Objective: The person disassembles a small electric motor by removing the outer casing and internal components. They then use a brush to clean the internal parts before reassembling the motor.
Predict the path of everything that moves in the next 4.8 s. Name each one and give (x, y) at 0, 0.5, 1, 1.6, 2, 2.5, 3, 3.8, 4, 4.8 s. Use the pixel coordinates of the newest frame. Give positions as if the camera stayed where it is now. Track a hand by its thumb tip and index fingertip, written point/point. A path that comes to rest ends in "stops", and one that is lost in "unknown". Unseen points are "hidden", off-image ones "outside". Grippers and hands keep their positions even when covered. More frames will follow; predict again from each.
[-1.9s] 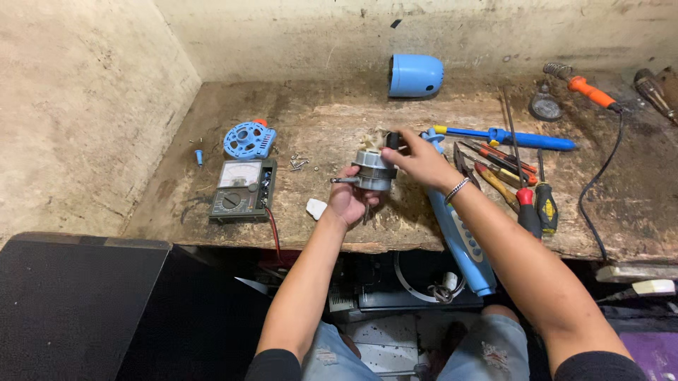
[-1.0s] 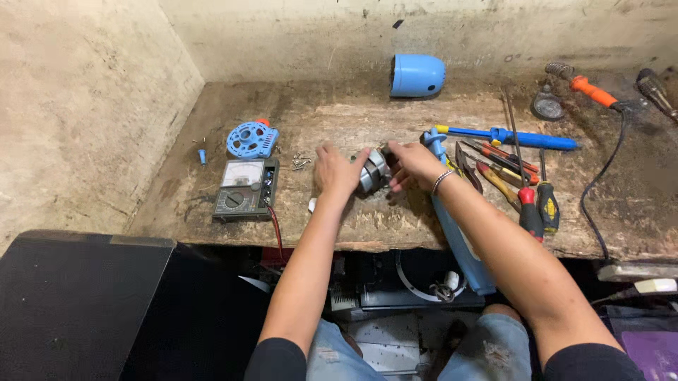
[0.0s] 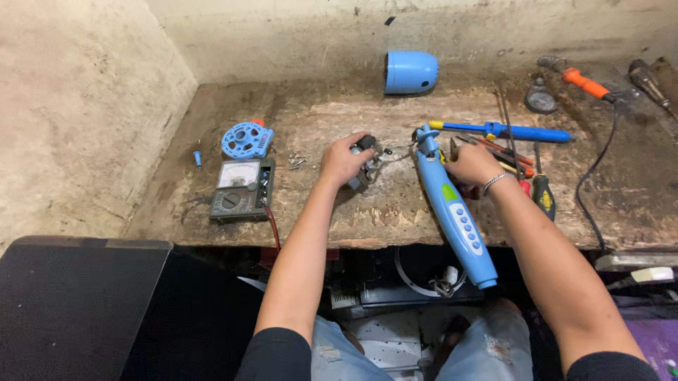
silver electric fan motor: (362, 166) (363, 166) (362, 167) (367, 167) (367, 166) (365, 169) (364, 168) (365, 168) (365, 168) (378, 167)
yellow utility knife: (446, 161) (415, 148) (399, 161) (400, 153) (402, 154) (403, 156) (400, 160) (443, 165) (443, 163) (460, 157)
left hand: (372, 153)/(368, 134) (370, 153)/(367, 133) (370, 153)/(366, 134) (372, 151)/(367, 134) (373, 151)/(368, 134) (370, 150)/(366, 133) (370, 151)/(367, 133) (362, 145)/(367, 135) (363, 144)/(366, 135) (386, 156)/(387, 149)
right hand: (444, 166)/(452, 167) (415, 164)/(410, 144) (409, 171)/(402, 160) (405, 164)/(407, 163) (407, 152)/(408, 167) (408, 136)/(405, 152) (407, 158)/(411, 166) (394, 155)/(398, 157) (389, 144)/(392, 145) (406, 147)/(405, 150)

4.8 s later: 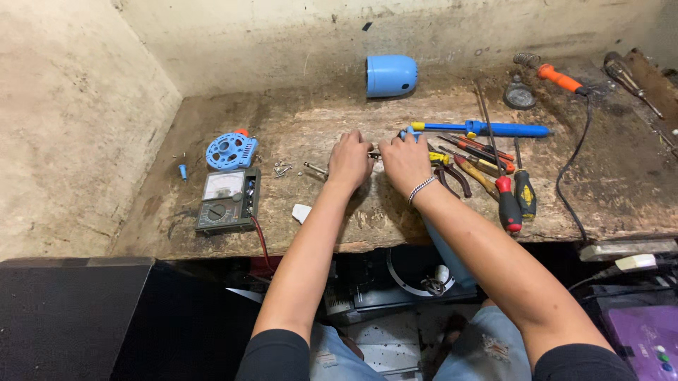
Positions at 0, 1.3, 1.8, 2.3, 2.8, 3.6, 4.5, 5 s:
silver electric fan motor: (360, 171) (344, 171) (347, 164) (345, 158) (355, 180) (362, 180) (349, 173) (344, 178)
yellow utility knife: (438, 158) (463, 170) stops
left hand: (369, 160)/(369, 153) (287, 168)/(280, 161) (365, 184)/(340, 145) (362, 173)/(333, 153) (353, 156)/(359, 164) (354, 173)/(364, 176) (333, 158)/(346, 176) (332, 167)/(341, 170)
right hand: (387, 150)/(387, 153) (360, 136)/(357, 125) (366, 139)/(368, 130) (374, 145)/(379, 135) (370, 200)/(351, 152) (362, 201)/(358, 162) (352, 173)/(364, 164) (351, 187)/(357, 169)

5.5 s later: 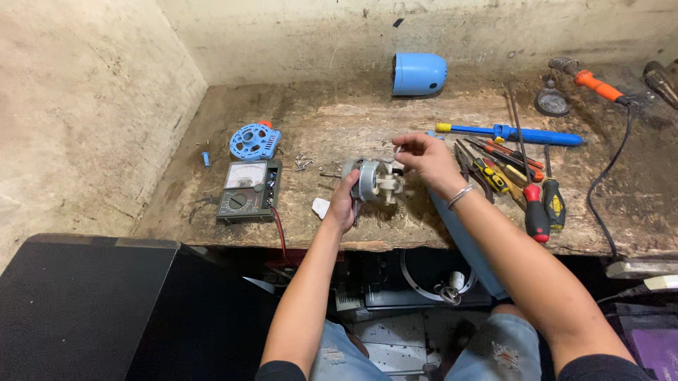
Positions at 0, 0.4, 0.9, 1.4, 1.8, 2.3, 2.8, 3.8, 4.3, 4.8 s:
silver electric fan motor: (370, 181) (372, 187) (362, 179) (360, 172) (364, 176) (366, 176) (364, 168) (371, 164) stops
small thin screwdriver: (513, 171) (513, 171) (513, 171) (513, 171) (513, 171) (513, 171) (513, 171) (506, 163) (454, 173) (384, 187)
left hand: (358, 168)/(363, 165) (355, 172)/(368, 170) (339, 162)/(368, 165) (344, 161)/(364, 159) (349, 167)/(362, 168) (352, 167)/(364, 167) (344, 158)/(360, 162) (359, 153)/(364, 172) (363, 154)/(367, 170) (369, 155)/(363, 170)
right hand: (396, 159)/(395, 143) (383, 155)/(381, 146) (393, 184)/(389, 144) (383, 161)/(386, 159) (366, 179)/(383, 168) (371, 180)/(386, 174) (379, 164)/(394, 146) (507, 169)/(508, 163) (429, 159)/(431, 138) (393, 205)/(390, 182)

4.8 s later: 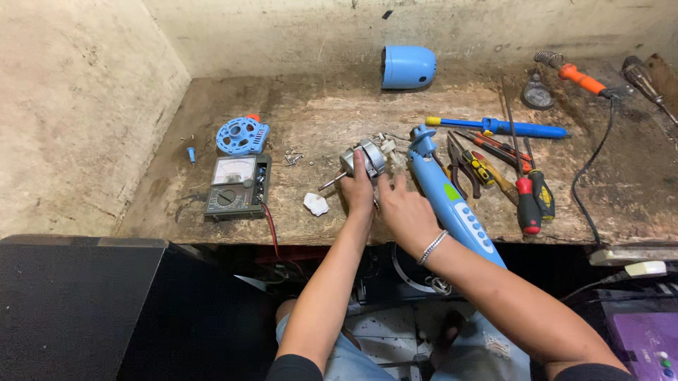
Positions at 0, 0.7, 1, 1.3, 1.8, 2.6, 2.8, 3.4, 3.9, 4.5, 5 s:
silver electric fan motor: (366, 161) (366, 161) (366, 161) (368, 163) (366, 164) (370, 169) (370, 168) (375, 170) (376, 170) (378, 172) (375, 165)
small thin screwdriver: (378, 182) (391, 172) (391, 172) (392, 175) (433, 169) (496, 159) (496, 159) (496, 159) (496, 159) (496, 159) hidden
left hand: (362, 151)/(355, 166) (359, 152)/(348, 166) (359, 153)/(348, 166) (359, 151)/(353, 164) (345, 150)/(357, 158) (356, 155)/(369, 162) (358, 154)/(371, 163) (369, 158)/(374, 169) (368, 156)/(371, 166) (366, 157)/(369, 167) (364, 158)/(362, 167)
right hand: (387, 200)/(384, 177) (394, 180)/(389, 170) (396, 181)/(390, 171) (397, 182)/(389, 172) (486, 145)/(499, 134) (380, 166)/(385, 159) (383, 160)/(391, 160) (384, 169)/(389, 161) (389, 170)/(391, 160) (394, 173)/(394, 163) (479, 136)/(479, 128)

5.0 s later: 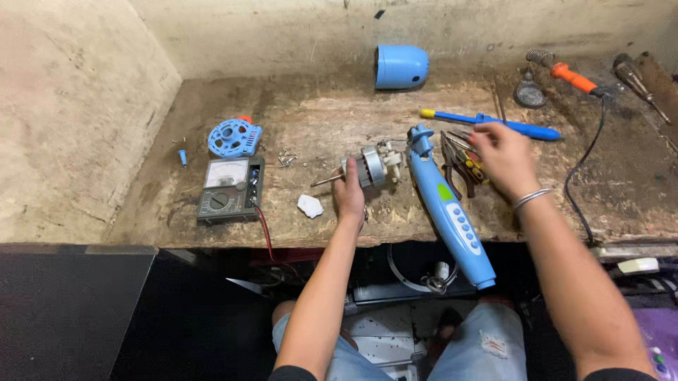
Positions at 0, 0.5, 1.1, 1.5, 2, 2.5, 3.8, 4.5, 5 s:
small thin screwdriver: hidden hidden (487, 159) (454, 190) (389, 205) (384, 205) (379, 192) (367, 191) (430, 179)
right hand: (473, 137)/(472, 129) (474, 176)/(477, 167) (483, 163)/(493, 154) (454, 172)/(449, 162) (390, 214)/(390, 210) (387, 211)/(385, 208) (378, 197)/(376, 189) (366, 197)/(369, 188) (480, 153)/(490, 139)

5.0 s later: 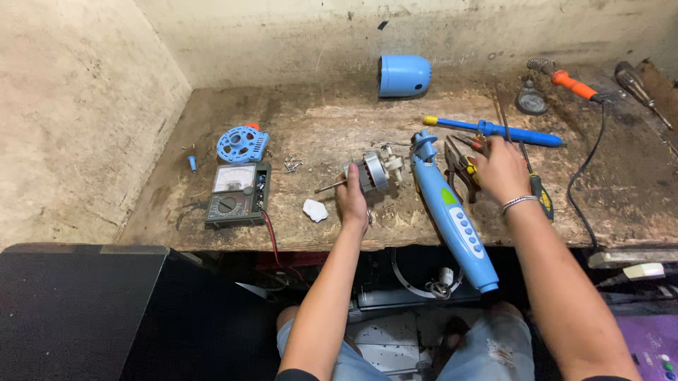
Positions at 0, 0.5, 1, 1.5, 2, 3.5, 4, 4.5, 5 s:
small thin screwdriver: (431, 181) (490, 170) stops
left hand: (354, 166)/(355, 173) (361, 165)/(356, 170) (372, 174)/(353, 170) (377, 170)/(357, 166) stops
right hand: (479, 156)/(488, 143) (375, 159)/(389, 154) (379, 157)/(381, 159) (388, 157)/(391, 164) (384, 158)/(386, 166) (387, 157)/(389, 164) stops

